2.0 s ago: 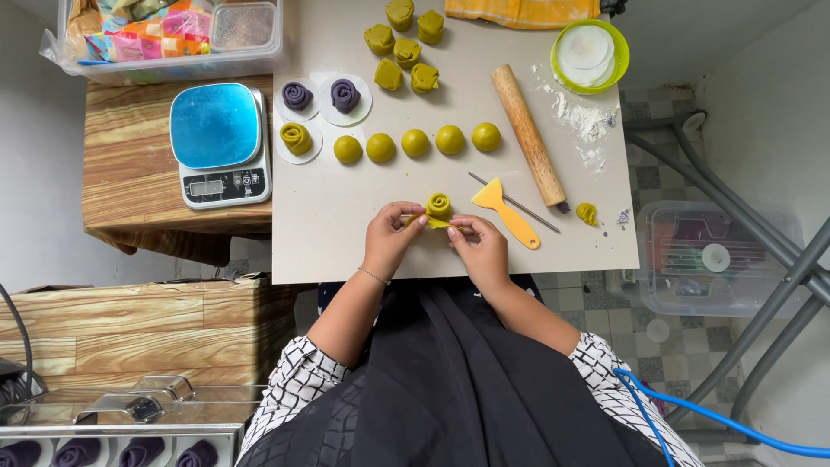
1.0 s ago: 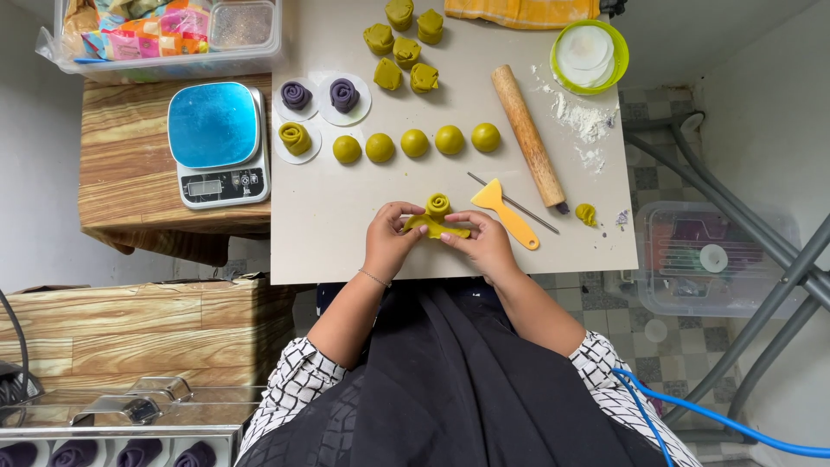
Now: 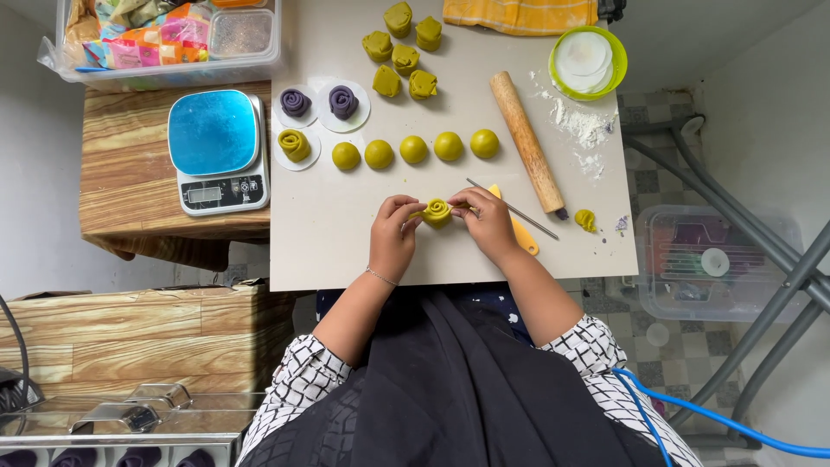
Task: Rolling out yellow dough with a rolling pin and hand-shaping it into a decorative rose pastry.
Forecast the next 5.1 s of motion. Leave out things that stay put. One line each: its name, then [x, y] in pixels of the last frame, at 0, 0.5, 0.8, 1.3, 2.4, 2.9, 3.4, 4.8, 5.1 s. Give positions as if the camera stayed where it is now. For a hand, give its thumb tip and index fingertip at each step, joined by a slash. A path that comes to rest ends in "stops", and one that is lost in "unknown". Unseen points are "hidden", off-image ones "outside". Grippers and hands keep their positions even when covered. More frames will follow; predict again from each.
left hand: [416, 216]/[423, 207] [411, 209]/[417, 202] [417, 224]/[413, 227] [434, 234]/[420, 207] [435, 224]/[427, 197] [441, 223]/[433, 200] [439, 221]/[427, 190] [435, 221]/[432, 192] [434, 223]/[432, 195]
right hand: [451, 208]/[451, 204] [449, 206]/[465, 208] [451, 207]/[451, 206] [439, 218]/[445, 200] [434, 224]/[437, 198] [437, 227]/[439, 196] [440, 222]/[447, 197] [446, 222]/[453, 201] [451, 213]/[444, 202]

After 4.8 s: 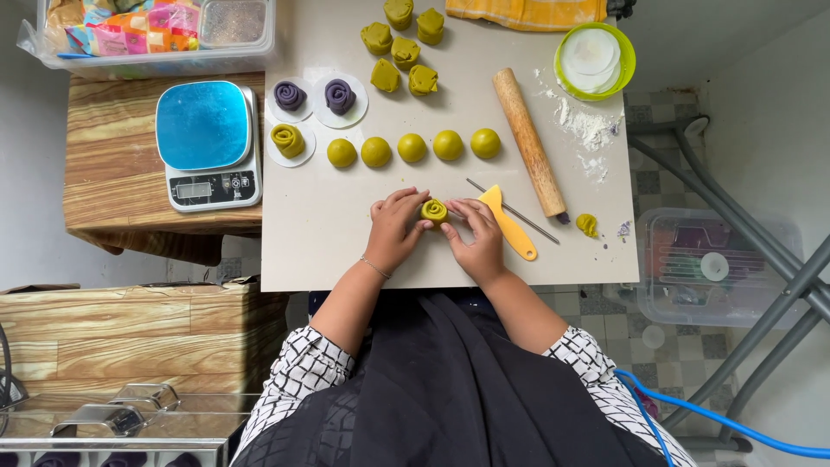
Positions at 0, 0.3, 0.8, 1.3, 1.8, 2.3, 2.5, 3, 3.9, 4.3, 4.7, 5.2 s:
right hand: [443, 225]/[451, 203] [449, 216]/[442, 204] [446, 216]/[437, 206] [445, 219]/[439, 201] [440, 223]/[442, 197] [434, 225]/[439, 191] [435, 226]/[441, 190] [432, 230]/[442, 185] [431, 234]/[441, 186] [429, 234]/[438, 187] [426, 231]/[435, 195] [431, 231]/[441, 198]

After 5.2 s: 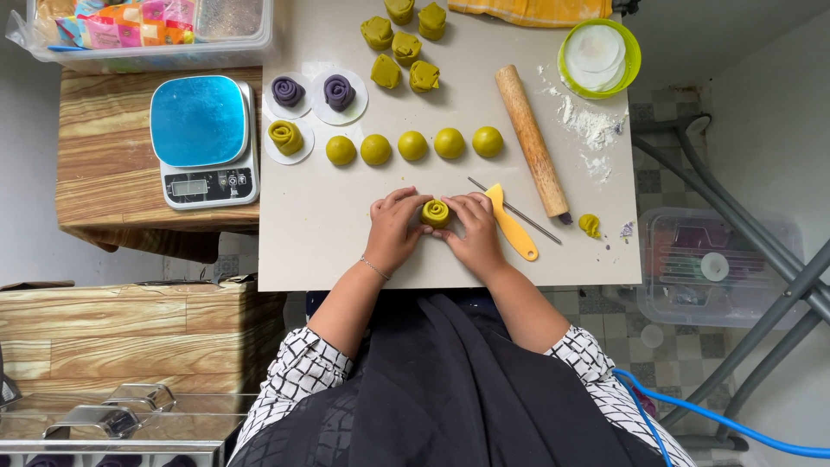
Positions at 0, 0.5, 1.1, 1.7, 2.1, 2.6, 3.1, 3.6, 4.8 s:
left hand: [430, 226]/[430, 200] [431, 226]/[431, 199] [436, 225]/[432, 199] [438, 227]/[432, 194] [441, 228]/[434, 198] [439, 228]/[433, 202] [440, 229]/[435, 202] [441, 227]/[436, 202] [541, 203]/[546, 173]
right hand: [431, 233]/[442, 199] [440, 227]/[449, 205] [438, 224]/[442, 199] [438, 224]/[441, 201] [439, 225]/[442, 202] [438, 225]/[442, 202] [436, 228]/[441, 201] [436, 232]/[441, 202] [596, 69]/[608, 57]

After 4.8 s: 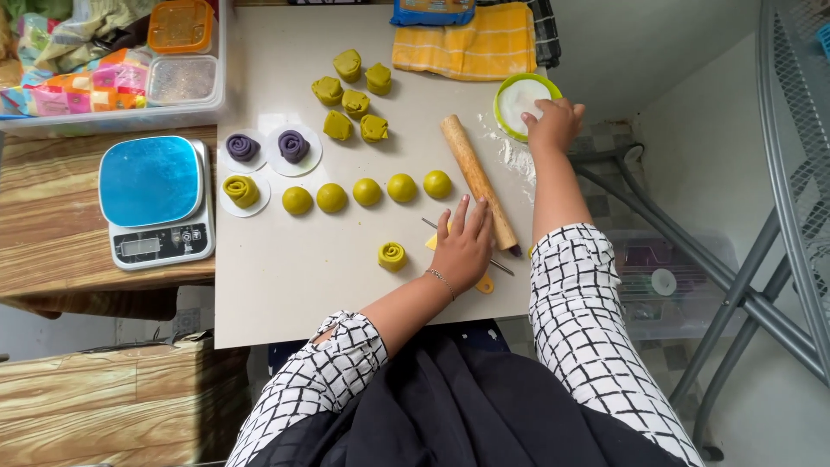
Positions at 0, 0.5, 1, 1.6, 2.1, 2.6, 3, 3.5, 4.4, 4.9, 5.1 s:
yellow dough rose: [392, 256] [392, 256] [392, 256] [392, 256] [392, 256] [390, 254] [389, 253] [393, 251] [346, 268] stops
round white paper liner: [525, 102] [545, 95] [510, 178] [351, 279] [357, 272] hidden hidden hidden [348, 274] stops
yellow plastic scraper: [467, 259] [467, 259] [467, 259] [455, 253] [456, 265] [434, 275] [418, 270] [421, 268] [379, 281] stops
left hand: [489, 241]/[490, 213] [490, 243]/[489, 214] [466, 266]/[449, 233] [342, 283]/[329, 264] [354, 273]/[345, 254] [390, 268]/[378, 244] [386, 264]/[378, 245] [388, 263]/[380, 242] [344, 279]/[332, 259] [356, 284]/[335, 256] [355, 284]/[338, 256]
right hand: [528, 116]/[538, 106] [546, 111]/[565, 101] [513, 167]/[520, 174] [467, 278]/[489, 267] [479, 277]/[474, 266] [459, 285]/[454, 274] [443, 278]/[437, 268] [447, 272]/[442, 262] [404, 281]/[398, 275] stops

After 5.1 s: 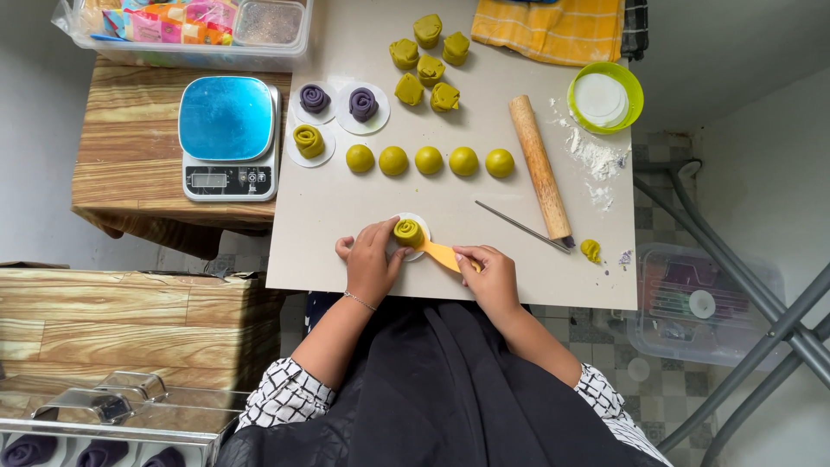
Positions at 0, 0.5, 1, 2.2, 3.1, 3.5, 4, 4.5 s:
yellow dough rose: [407, 232] [404, 233] [405, 230] [403, 229] [398, 223] [382, 221] [386, 222] [389, 224]
round white paper liner: [412, 236] [412, 236] [412, 236] [412, 236] [398, 226] [383, 225] stops
yellow plastic scraper: [436, 252] [434, 249] [434, 249] [479, 230] stops
left hand: [409, 249]/[397, 218] [406, 245]/[398, 216] [411, 247]/[392, 215] [409, 255]/[379, 229] [393, 243]/[383, 215] [389, 248]/[368, 223] [388, 248]/[374, 226] [389, 248]/[376, 227]
right hand: [461, 257]/[455, 248] [463, 250]/[454, 242] [459, 250]/[453, 244] [501, 246]/[502, 246] [418, 269]/[414, 244] [422, 263]/[416, 238] [395, 208]/[395, 208] [396, 211]/[396, 211]

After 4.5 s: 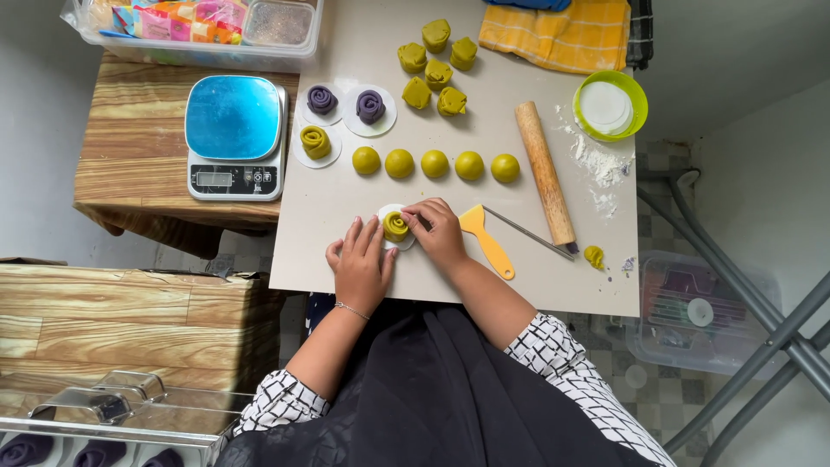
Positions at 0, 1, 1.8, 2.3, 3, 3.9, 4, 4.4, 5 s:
yellow dough rose: [396, 226] [393, 227] [318, 193] [307, 188] stops
round white paper liner: [396, 228] [393, 230] [320, 196] [310, 192] stops
yellow plastic scraper: [485, 239] [485, 239] [485, 239] [485, 239] [485, 239] [507, 233] [515, 229] [540, 243] [540, 243]
thin metal stick: [528, 232] [528, 232] [528, 232] [528, 232] [528, 232] [529, 228] [535, 226] [546, 237] [546, 237]
left hand: [395, 249]/[382, 229] [414, 272]/[402, 243] [377, 216]/[345, 199] [365, 212]/[330, 205] [408, 238]/[393, 212] [417, 240]/[406, 211] [417, 240]/[407, 211] [418, 240]/[410, 212] [449, 241]/[457, 214]
right hand: [403, 213]/[403, 213] [413, 243]/[412, 225] [397, 243]/[397, 221] [403, 239]/[400, 224] [407, 234]/[401, 224] [507, 240]/[501, 229] [514, 236]/[509, 225] [517, 193]/[521, 176] [491, 177]/[499, 156]

